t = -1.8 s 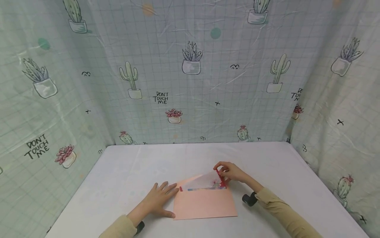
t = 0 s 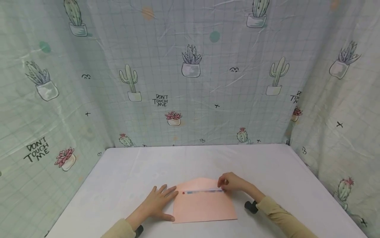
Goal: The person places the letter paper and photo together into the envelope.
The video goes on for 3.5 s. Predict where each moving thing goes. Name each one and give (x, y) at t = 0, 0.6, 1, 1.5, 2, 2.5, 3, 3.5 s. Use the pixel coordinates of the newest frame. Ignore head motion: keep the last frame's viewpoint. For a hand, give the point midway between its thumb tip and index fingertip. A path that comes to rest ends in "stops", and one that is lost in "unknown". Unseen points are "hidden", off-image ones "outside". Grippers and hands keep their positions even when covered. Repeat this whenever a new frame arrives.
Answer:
right hand: (219, 188) (209, 192) (203, 193) stops

